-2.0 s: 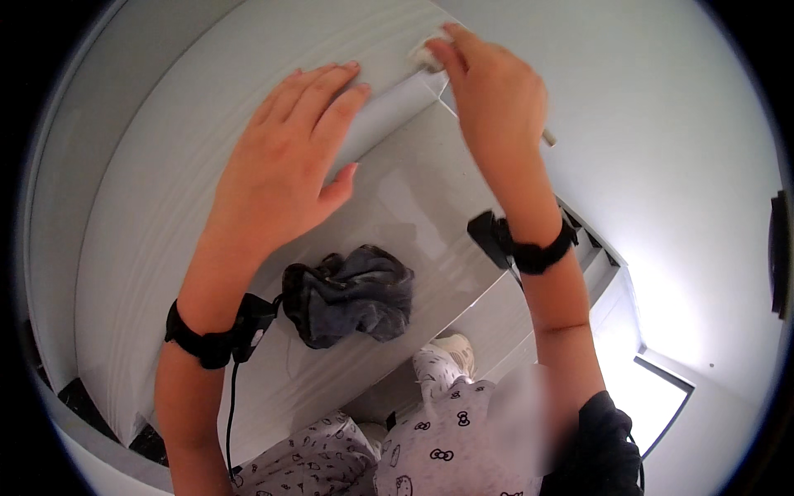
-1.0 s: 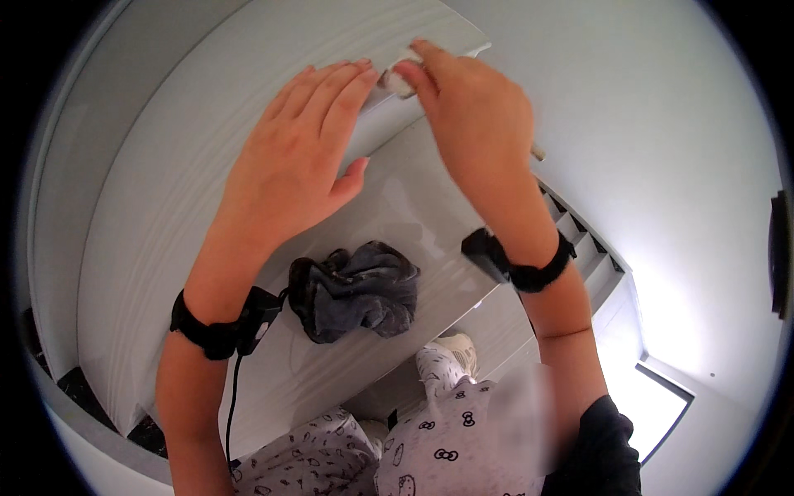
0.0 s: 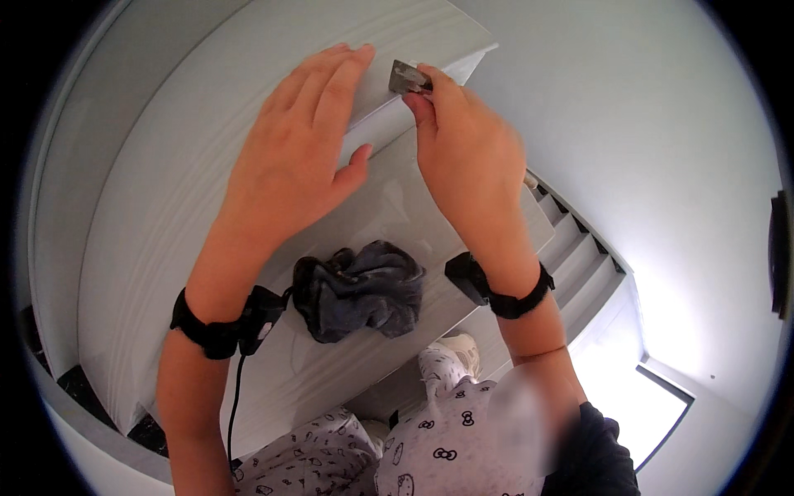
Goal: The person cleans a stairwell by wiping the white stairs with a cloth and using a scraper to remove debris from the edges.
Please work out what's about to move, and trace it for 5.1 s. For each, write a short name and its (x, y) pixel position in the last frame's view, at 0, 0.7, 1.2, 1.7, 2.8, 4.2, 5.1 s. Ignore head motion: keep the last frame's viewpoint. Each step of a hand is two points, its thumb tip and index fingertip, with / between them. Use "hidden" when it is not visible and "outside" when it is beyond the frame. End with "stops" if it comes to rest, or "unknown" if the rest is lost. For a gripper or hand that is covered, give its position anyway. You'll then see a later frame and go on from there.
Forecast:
metal scraper: (412, 81) (378, 95) (440, 59) (417, 78) (394, 102) (426, 90) (508, 61)
left hand: (350, 141)/(373, 52) (352, 145)/(371, 57) (361, 152)/(376, 58) (359, 152)/(373, 57) (340, 132)/(382, 42) (342, 139)/(385, 55) (342, 143)/(388, 63)
right hand: (411, 107)/(423, 82) (397, 109)/(419, 114) (426, 93)/(440, 95) (407, 109)/(426, 115) (409, 115)/(411, 81) (431, 100)/(419, 80) (490, 65)/(487, 49)

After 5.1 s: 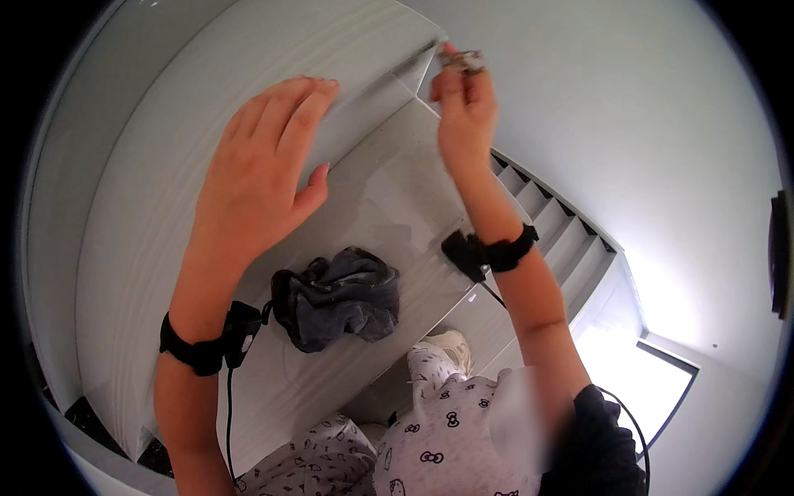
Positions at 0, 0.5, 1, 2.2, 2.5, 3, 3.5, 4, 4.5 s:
metal scraper: (462, 62) (448, 45) (496, 67) (378, 116) (384, 122) (355, 134) (362, 126) (377, 111) (363, 127)
left hand: (305, 164)/(336, 85) (308, 165)/(339, 86) (309, 165)/(341, 88) (309, 167)/(340, 94) (310, 167)/(343, 93) (316, 160)/(341, 95) (311, 163)/(339, 97) (303, 149)/(340, 90) (301, 156)/(340, 92)
right hand: (443, 68)/(440, 52) (434, 62)/(454, 77) (472, 76)/(470, 81) (369, 145)/(372, 120) (383, 136)/(395, 137) (355, 129)/(345, 130) (362, 122)/(354, 123) (386, 92)/(373, 95) (369, 112)/(357, 113)

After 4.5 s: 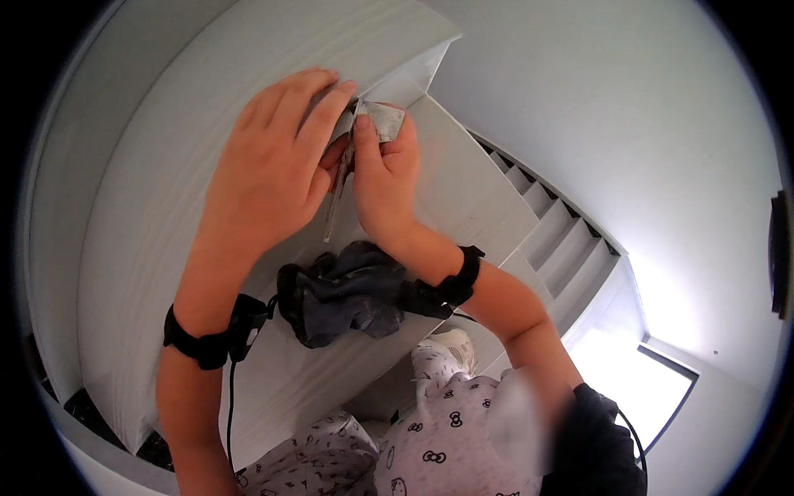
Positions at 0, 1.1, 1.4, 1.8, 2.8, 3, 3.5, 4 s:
metal scraper: (370, 124) (420, 81) (418, 87) (448, 118) (189, 376) (192, 358) (200, 362) (203, 350)
dark gray cloth: (342, 294) (342, 294) (342, 294) (342, 294) (293, 258) (217, 251) (348, 120) (539, 64)
left hand: (307, 153)/(347, 89) (302, 159)/(350, 87) (298, 161)/(347, 89) (322, 190)/(344, 136) (217, 379)/(230, 373) (219, 370)/(232, 363) (225, 372)/(234, 363) (218, 367)/(229, 363)
right hand: (376, 109)/(364, 110) (435, 61)/(421, 72) (416, 77)/(406, 89) (442, 108)/(429, 108) (344, 286)/(316, 225) (284, 273)/(211, 256) (405, 142)/(363, 69) (542, 63)/(556, 37)

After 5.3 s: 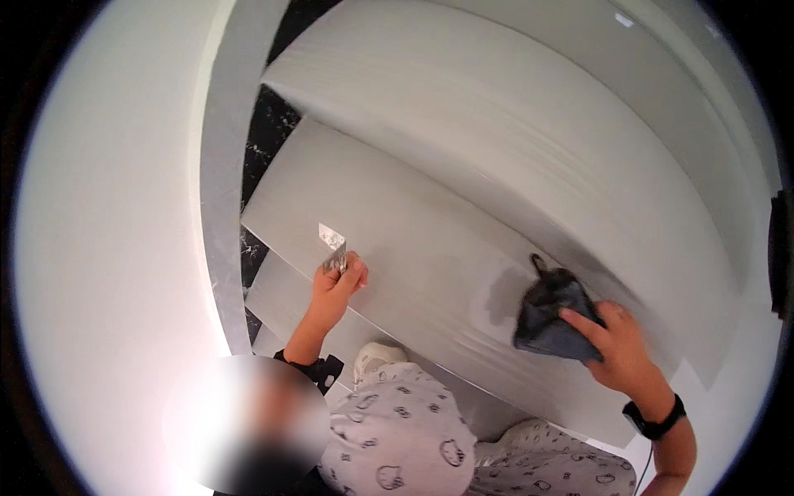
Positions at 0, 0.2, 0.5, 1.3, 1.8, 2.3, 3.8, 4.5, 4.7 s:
metal scraper: (334, 246) (285, 242) (241, 204) (302, 205) (369, 241) (388, 256) (222, 262) (180, 285) (221, 259)
dark gray cloth: (555, 316) (404, 240) (296, 152) (393, 207) (593, 341) (616, 371) (311, 168) (269, 277) (311, 199)
left hand: (355, 264)/(357, 277) (316, 243)/(332, 248) (260, 208)/(269, 195) (316, 217)/(323, 197) (383, 258)/(397, 247) (399, 273)/(414, 262) (244, 257)/(256, 246) (196, 279)/(204, 264) (243, 256)/(255, 250)
right hand: (586, 353)/(561, 313) (454, 276)/(403, 232) (306, 167)/(284, 140) (414, 230)/(389, 193) (591, 374)/(606, 332) (611, 389)/(629, 364) (319, 169)/(300, 142) (278, 272)/(264, 258) (315, 210)/(310, 174)

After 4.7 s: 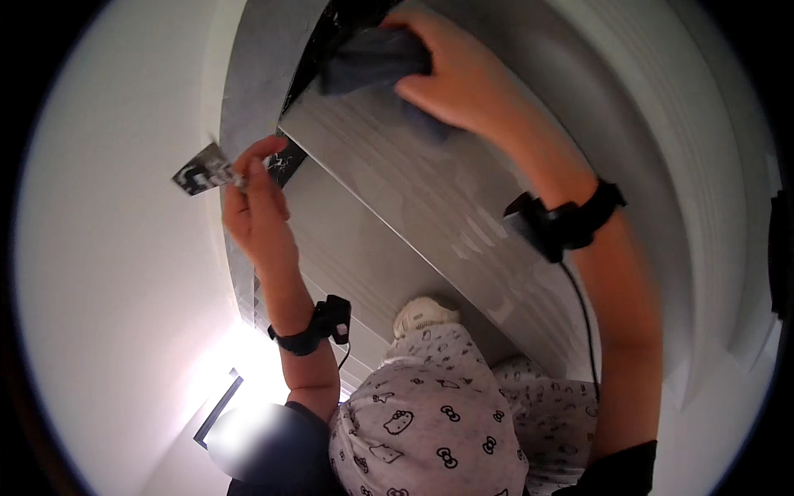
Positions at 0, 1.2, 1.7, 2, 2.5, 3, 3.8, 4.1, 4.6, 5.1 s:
metal scraper: (211, 171) (488, 125) (559, 167) (559, 167) (559, 167) (559, 167) (559, 167) (559, 167) (548, 156) (377, 85)
dark gray cloth: (382, 68) (512, 259) (569, 251) (570, 248) (564, 264) (628, 248) (549, 256) (548, 267) (608, 231) (496, 80)
left hand: (252, 161)/(273, 148) (455, 156)/(465, 132) (552, 229)/(571, 197) (543, 279)/(557, 262) (552, 251)/(569, 191) (587, 272)/(604, 210) (516, 277)/(525, 230) (523, 275)/(546, 236) (498, 173)/(504, 155) (370, 162)/(364, 152)
right hand: (391, 84)/(386, 28) (540, 292)/(517, 243) (594, 267)/(600, 227) (596, 253)/(600, 226) (599, 267)/(603, 238) (657, 289)/(666, 281) (579, 272)/(584, 230) (544, 284)/(556, 224) (601, 266)/(631, 232) (509, 108)/(521, 83)

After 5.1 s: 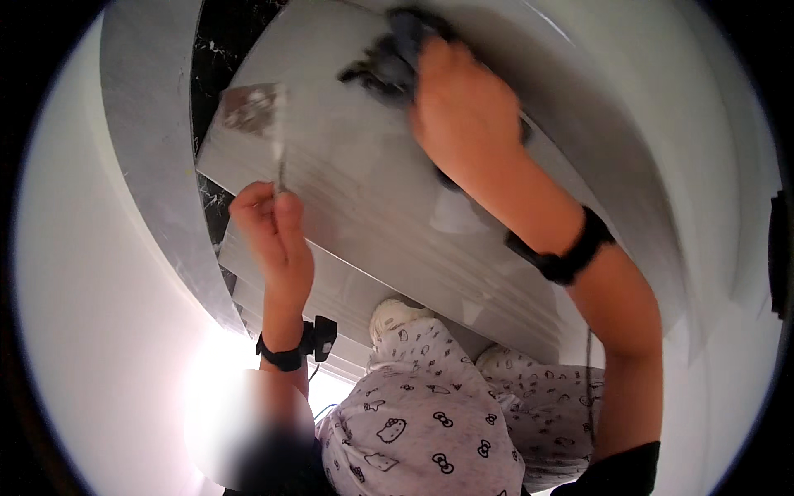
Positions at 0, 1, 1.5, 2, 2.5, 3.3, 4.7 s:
metal scraper: (266, 118) (151, 277) (153, 268) (152, 266) (210, 195) (339, 110) (509, 155)
dark gray cloth: (407, 64) (277, 196) (387, 45) (352, 288) (402, 183) (614, 346) (632, 325)
left hand: (283, 200)/(277, 188) (198, 293)/(213, 288) (212, 287)/(227, 279) (215, 288)/(226, 274) (261, 252)/(280, 241) (351, 180)/(365, 189) (489, 230)/(493, 216)
right hand: (429, 93)/(438, 61) (261, 226)/(257, 217) (403, 49)/(389, 26) (377, 284)/(360, 273) (390, 210)/(373, 206) (613, 361)/(609, 354) (637, 323)/(636, 317)

